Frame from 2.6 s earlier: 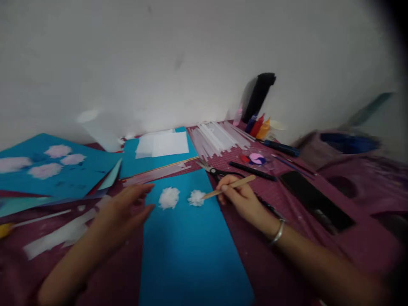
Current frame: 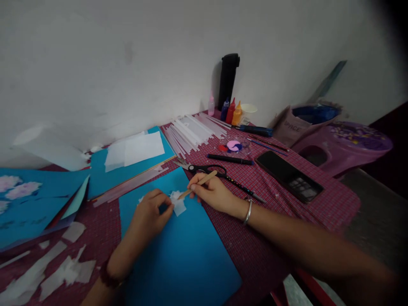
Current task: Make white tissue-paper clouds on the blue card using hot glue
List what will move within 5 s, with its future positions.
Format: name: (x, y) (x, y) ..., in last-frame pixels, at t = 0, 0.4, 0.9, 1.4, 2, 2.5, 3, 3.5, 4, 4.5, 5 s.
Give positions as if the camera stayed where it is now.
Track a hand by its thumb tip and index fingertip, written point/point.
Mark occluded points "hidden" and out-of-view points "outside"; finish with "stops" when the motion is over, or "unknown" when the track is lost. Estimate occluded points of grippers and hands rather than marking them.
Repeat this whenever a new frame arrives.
flat wooden stick: (198, 184) (188, 198) (183, 205) (202, 187) (203, 186) (198, 188) (197, 188) (201, 185) (192, 194) (192, 190) (197, 184)
small white tissue piece: hidden hidden hidden hidden hidden hidden (12, 301) (127, 242) (155, 216) (176, 222) (177, 202)
left hand: (172, 204)/(170, 209) (170, 202)/(169, 205) (173, 246)/(182, 247) (180, 293)/(176, 291) outside/(39, 305) outside/(45, 295) outside (133, 238)/(126, 240) (155, 215)/(157, 218) (169, 221)/(175, 225) (172, 206)/(174, 196)
right hand: (191, 186)/(191, 189) (189, 196)/(189, 204) (188, 215)/(185, 216) (192, 188)/(193, 191) (192, 185)/(192, 190) (188, 193)/(192, 195) (188, 192)/(192, 195) (191, 189)/(195, 191) (188, 197)/(189, 199) (188, 195)/(185, 199) (192, 186)/(191, 188)

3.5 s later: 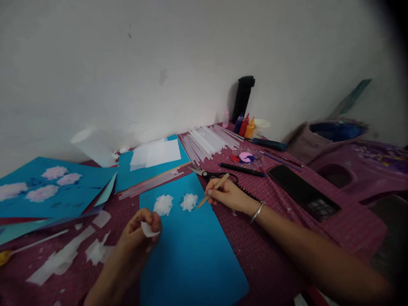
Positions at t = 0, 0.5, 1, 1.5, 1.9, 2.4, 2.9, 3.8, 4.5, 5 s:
flat wooden stick: (214, 190) (205, 196) (204, 193) (210, 188) (205, 198) (195, 205) (213, 191) (212, 188) (208, 187) (210, 192)
small white tissue piece: (149, 229) (171, 212) (187, 221) (190, 204) (191, 204) hidden hidden hidden hidden hidden
small white tissue piece: hidden hidden hidden hidden hidden hidden hidden (166, 205) (196, 209) (194, 202)
left hand: (154, 227)/(148, 228) (172, 211)/(172, 215) (182, 220)/(187, 224) (185, 206)/(187, 197) (185, 204)/(186, 198) (192, 237)/(196, 236) (133, 280)/(146, 273) (171, 206)/(164, 213) (192, 211)/(191, 216) (189, 203)/(188, 204)
right hand: (204, 192)/(207, 194) (201, 199)/(202, 201) (201, 197)/(198, 200) (205, 190)/(205, 192) (203, 199)/(202, 206) (201, 214)/(199, 217) (203, 191)/(206, 198) (205, 191)/(207, 193) (201, 188)/(203, 191) (204, 194)/(205, 198)

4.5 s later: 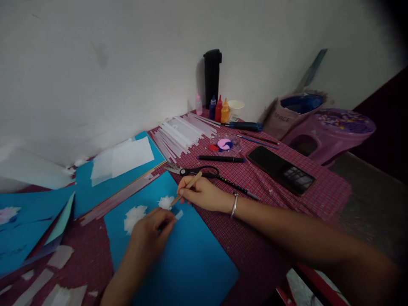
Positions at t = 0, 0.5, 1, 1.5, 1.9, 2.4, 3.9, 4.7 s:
flat wooden stick: (186, 189) (189, 194) (185, 200) (183, 199) (190, 197) (187, 199) (178, 201) (176, 208)
small white tissue piece: hidden hidden hidden hidden hidden (69, 303) (162, 228) (164, 213)
left hand: (173, 220)/(174, 225) (169, 211)/(169, 211) (195, 254)/(197, 240) (193, 255)/(196, 240) outside/(181, 304) outside/(84, 303) (158, 225)/(165, 225) (162, 221)/(165, 221)
right hand: (179, 192)/(181, 195) (183, 199)/(184, 203) (182, 201)/(180, 209) (181, 199)/(181, 209) (178, 202)/(182, 207) (176, 203)/(181, 208) (177, 202)/(177, 212) (177, 209)/(174, 216)

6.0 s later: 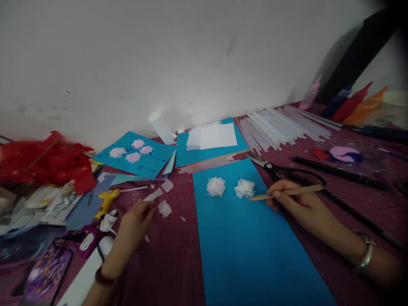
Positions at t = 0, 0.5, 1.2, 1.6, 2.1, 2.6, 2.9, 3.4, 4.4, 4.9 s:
flat wooden stick: (286, 193) (287, 192) (286, 189) (284, 190) (277, 187) (274, 190) (277, 187) (292, 188) (291, 190) (286, 192)
small white tissue piece: hidden hidden (170, 201) (236, 196) (248, 205) (246, 207) (244, 209) (249, 195) hidden hidden
left hand: (154, 208)/(157, 206) (159, 205)/(162, 207) (172, 198)/(169, 197) (234, 191)/(232, 196) (244, 202)/(243, 209) (243, 204)/(239, 210) (241, 203)/(240, 209) (244, 192)/(242, 197) (249, 229)/(255, 230) (162, 220)/(168, 215)
right hand: (271, 192)/(268, 198) (272, 191)/(270, 197) (278, 189)/(277, 193) (274, 190)/(275, 195) (275, 186)/(273, 190) (271, 190)/(270, 193) (269, 188)/(265, 193) (279, 187)/(279, 189) (285, 188)/(280, 196) (273, 190)/(271, 197)

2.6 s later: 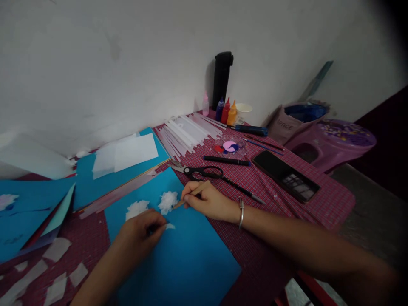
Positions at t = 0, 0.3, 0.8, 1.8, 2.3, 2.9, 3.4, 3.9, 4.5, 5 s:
flat wooden stick: (187, 198) (189, 194) (197, 191) (194, 195) (193, 198) (191, 199) (191, 200) (192, 201) (194, 198) (184, 196)
small white tissue piece: (169, 226) (169, 228) (173, 209) hidden hidden hidden hidden hidden hidden hidden
small white tissue piece: (56, 289) (56, 289) (56, 289) (56, 289) (56, 289) (29, 298) (50, 301) (61, 294) (116, 227) (158, 227)
left hand: (164, 225)/(163, 233) (165, 223)/(167, 230) (167, 209)/(166, 214) (178, 247)/(185, 243) outside/(58, 305) outside (50, 305)/(56, 301) outside/(66, 305) (112, 231)/(106, 244) (156, 223)/(159, 231)

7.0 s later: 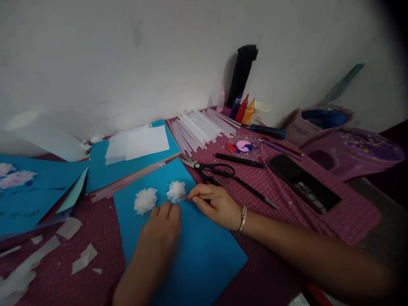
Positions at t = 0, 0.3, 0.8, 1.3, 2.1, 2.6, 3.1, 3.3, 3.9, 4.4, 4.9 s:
flat wooden stick: (193, 197) (184, 197) (209, 193) (206, 195) (187, 225) (197, 224) (205, 184) (197, 194) (197, 193) (196, 190) (201, 188)
small white tissue piece: (81, 263) (81, 263) (81, 263) (80, 262) (161, 240) (177, 230) (172, 203) (174, 203) (178, 202) (181, 202) (180, 195)
left hand: (175, 215)/(179, 215) (176, 227)/(181, 221) (172, 281)/(177, 282) (79, 265)/(81, 258) (154, 246)/(157, 253) (177, 237)/(173, 222) (170, 203)/(169, 205) (169, 218)/(175, 223) (169, 223)/(177, 228) (178, 202)/(179, 203) (178, 201)/(175, 200)
right hand: (193, 198)/(187, 203) (191, 205)/(186, 207) (197, 194)/(196, 199) (195, 198)/(194, 203) (180, 237)/(177, 240) (184, 234)/(187, 240) (198, 189)/(194, 195) (195, 195)/(194, 204) (196, 193)/(190, 198) (196, 190)/(190, 194) (197, 190)/(192, 194)

